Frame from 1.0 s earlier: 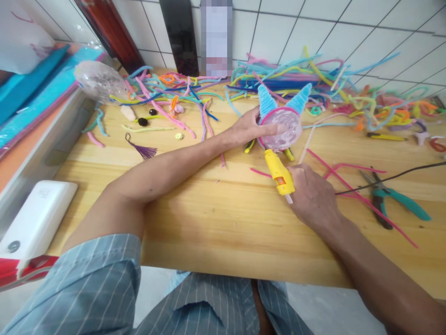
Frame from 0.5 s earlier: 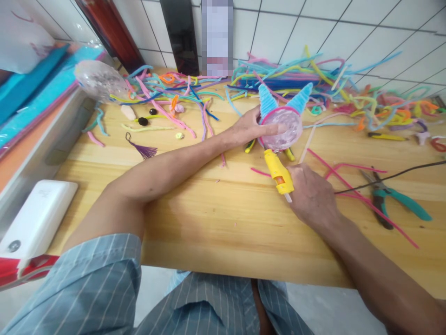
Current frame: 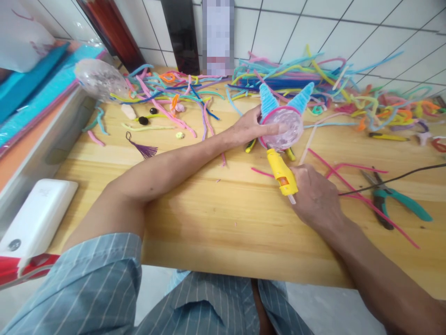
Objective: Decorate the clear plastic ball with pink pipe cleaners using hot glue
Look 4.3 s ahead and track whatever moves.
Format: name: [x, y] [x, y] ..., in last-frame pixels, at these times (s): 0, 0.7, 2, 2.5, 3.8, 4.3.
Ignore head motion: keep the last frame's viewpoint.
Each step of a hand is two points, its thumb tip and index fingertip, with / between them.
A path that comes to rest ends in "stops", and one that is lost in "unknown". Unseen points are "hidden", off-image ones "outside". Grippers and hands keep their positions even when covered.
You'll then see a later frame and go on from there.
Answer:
yellow hot glue gun: [282, 174] [284, 174] [285, 174] [285, 173] [288, 173] [312, 174]
right hand: [289, 182]/[284, 174] [289, 183]/[286, 175] [288, 181]/[286, 176] [288, 182]/[285, 173] [292, 181]/[289, 178] [309, 182]/[309, 178]

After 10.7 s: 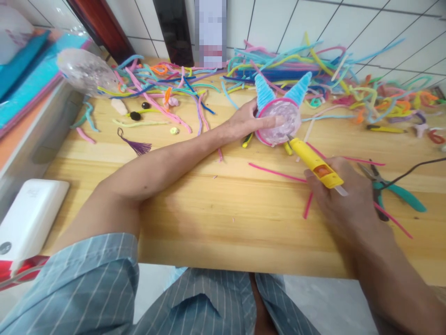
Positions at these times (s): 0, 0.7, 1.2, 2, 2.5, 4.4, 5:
yellow hot glue gun: [317, 164] [316, 164] [293, 172] [286, 167] [287, 167] outside [432, 171]
hot pink pipe cleaner: [300, 180] [300, 180] [300, 180] [300, 180] [300, 180] [300, 180] [276, 170]
left hand: [286, 120]/[277, 111] [287, 118]/[278, 112] [291, 119]/[281, 109] [294, 118]/[283, 109] [296, 114]/[281, 109] [289, 120]/[274, 113] [291, 116]/[284, 110]
right hand: [307, 173]/[314, 167] [305, 172]/[312, 166] [296, 180]/[293, 175] [291, 176]/[289, 169] [290, 175]/[289, 170] outside [272, 170]/[272, 173]

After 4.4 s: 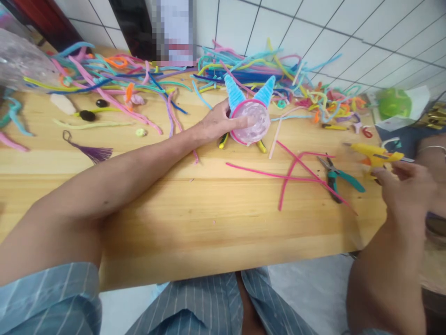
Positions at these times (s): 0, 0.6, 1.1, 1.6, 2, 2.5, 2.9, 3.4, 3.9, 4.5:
hot pink pipe cleaner: [273, 175] [251, 168] [277, 137] [275, 139] [274, 138] [271, 136] [271, 137] [270, 137] [290, 132] [295, 132]
left hand: [258, 120]/[246, 113] [260, 116]/[255, 110] [262, 115]/[260, 114] [266, 115]/[261, 112] [268, 116]/[262, 112] [266, 114]/[261, 113] [246, 144]/[260, 108] [241, 148]/[259, 115] unknown
right hand: [376, 151]/[381, 162] [249, 168]/[248, 171] [266, 136]/[266, 136] [261, 139]/[265, 135] [261, 137]/[264, 135] [261, 136]/[263, 136] [261, 137]/[263, 137] [259, 136]/[262, 136] [278, 133]/[278, 129] [283, 132]/[283, 134]

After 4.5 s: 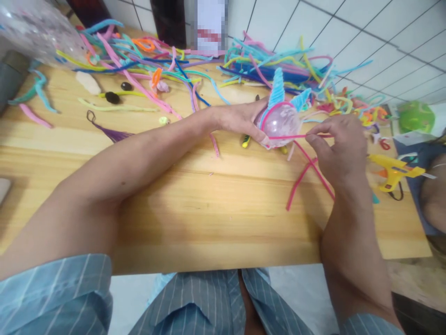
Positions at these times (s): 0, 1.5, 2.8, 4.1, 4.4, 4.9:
hot pink pipe cleaner: [322, 136] [308, 135] [301, 137] stops
left hand: [264, 147]/[290, 109] [270, 148]/[291, 109] [275, 146]/[289, 111] [265, 147]/[291, 108] [264, 148]/[290, 108] [259, 150]/[288, 110]
right hand: [306, 135]/[307, 137] [295, 133]/[293, 136] [274, 137]/[291, 134] stops

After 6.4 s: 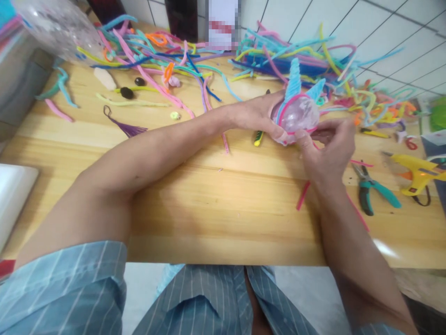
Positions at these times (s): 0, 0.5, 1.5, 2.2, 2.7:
clear plastic ball with blue ears: [298, 116] [324, 100] [322, 102] [315, 97] [316, 100]
hot pink pipe cleaner: [317, 132] [349, 125] [328, 126] [324, 122] [319, 121]
left hand: [288, 143]/[305, 110] [328, 133]/[328, 67] [327, 133]/[323, 68] [322, 116]/[305, 71] [328, 127]/[313, 65]
right hand: [291, 131]/[317, 128] [334, 122]/[347, 122] [331, 121]/[333, 127] [327, 120]/[321, 129] [320, 121]/[316, 132]

